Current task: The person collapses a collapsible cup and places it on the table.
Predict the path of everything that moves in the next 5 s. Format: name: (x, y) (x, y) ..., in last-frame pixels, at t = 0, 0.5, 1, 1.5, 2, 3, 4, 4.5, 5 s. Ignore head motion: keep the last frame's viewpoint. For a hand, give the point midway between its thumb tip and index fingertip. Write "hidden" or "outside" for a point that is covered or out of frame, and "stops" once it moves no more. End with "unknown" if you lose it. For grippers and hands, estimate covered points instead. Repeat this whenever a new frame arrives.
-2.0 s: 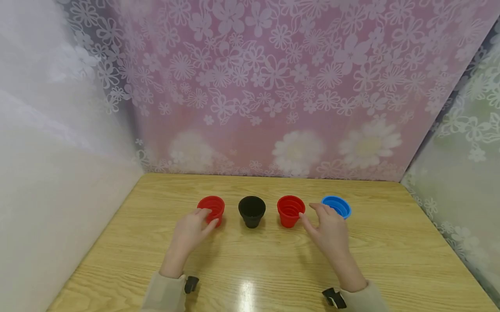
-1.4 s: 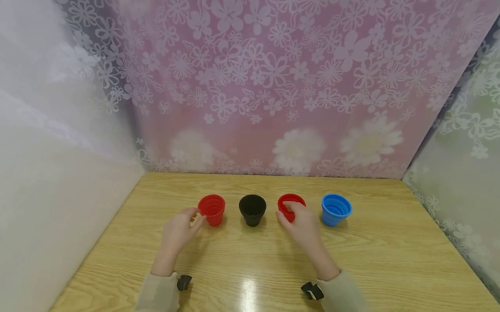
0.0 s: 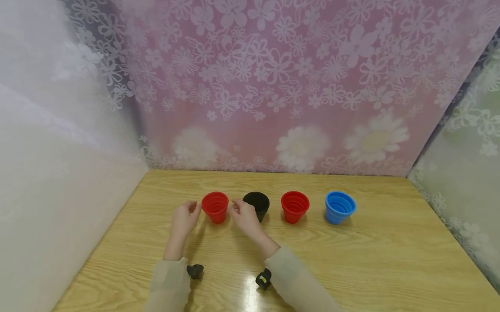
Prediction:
red collapsible cup: (215, 207) (215, 207) (218, 204) (232, 202) (250, 203) (274, 203) (274, 216) (279, 218) (275, 219)
left hand: (205, 203) (210, 203) (212, 200) (227, 196) (245, 196) (265, 196) (267, 200) (272, 203) (271, 204)
right hand: (236, 203) (232, 204) (233, 203) (247, 204) (267, 202) (293, 194) (292, 199) (295, 200) (291, 201)

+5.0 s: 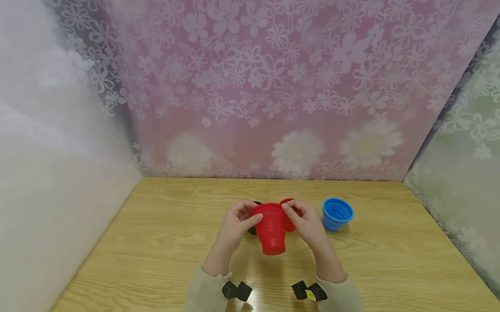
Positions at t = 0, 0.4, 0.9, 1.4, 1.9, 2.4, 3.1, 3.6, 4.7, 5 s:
red collapsible cup: (270, 227) (269, 231) (267, 230) (267, 227) (271, 224) (271, 223) (266, 217) stops
right hand: (287, 207) (278, 214) (277, 215) (278, 213) (281, 210) (282, 209) (280, 207) stops

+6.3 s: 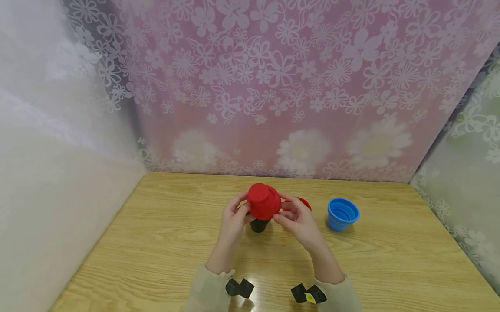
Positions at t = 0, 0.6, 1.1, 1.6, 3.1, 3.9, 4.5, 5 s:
red collapsible cup: (263, 202) (265, 204) (269, 206) (268, 206) (267, 206) (269, 211) (272, 214) (271, 218)
left hand: (258, 195) (257, 198) (259, 204) (262, 198) (259, 201) (261, 209) (264, 213) (266, 213)
right hand: (281, 205) (287, 202) (292, 201) (290, 201) (285, 203) stops

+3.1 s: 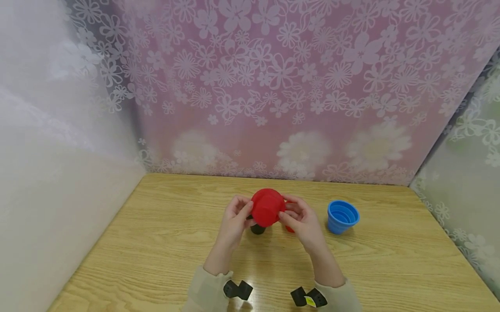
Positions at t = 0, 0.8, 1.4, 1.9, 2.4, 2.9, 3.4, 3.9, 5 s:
red collapsible cup: (267, 207) (269, 213) (272, 216) stops
left hand: (259, 202) (261, 211) (265, 214) (267, 215) (265, 214) (270, 206) stops

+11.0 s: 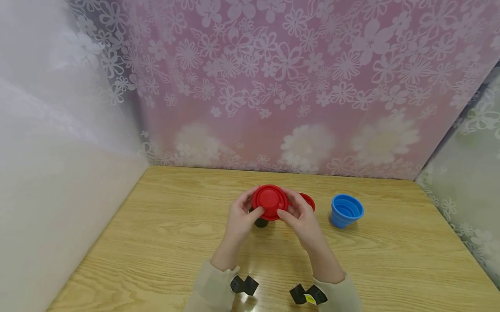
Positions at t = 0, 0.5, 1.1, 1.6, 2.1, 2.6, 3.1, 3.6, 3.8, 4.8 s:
red collapsible cup: (270, 202) (272, 203) (273, 202) (275, 207) (270, 198) (269, 197) (272, 197) (273, 199) (273, 200) (273, 219)
left hand: (268, 197) (271, 198) (266, 196) (267, 200) (263, 191) (261, 192) (261, 197) (265, 195) (267, 196) (275, 204)
right hand: (283, 199) (284, 199) (290, 198) (293, 197) (288, 196) (286, 198) (294, 196) (293, 195) (292, 196) (281, 204)

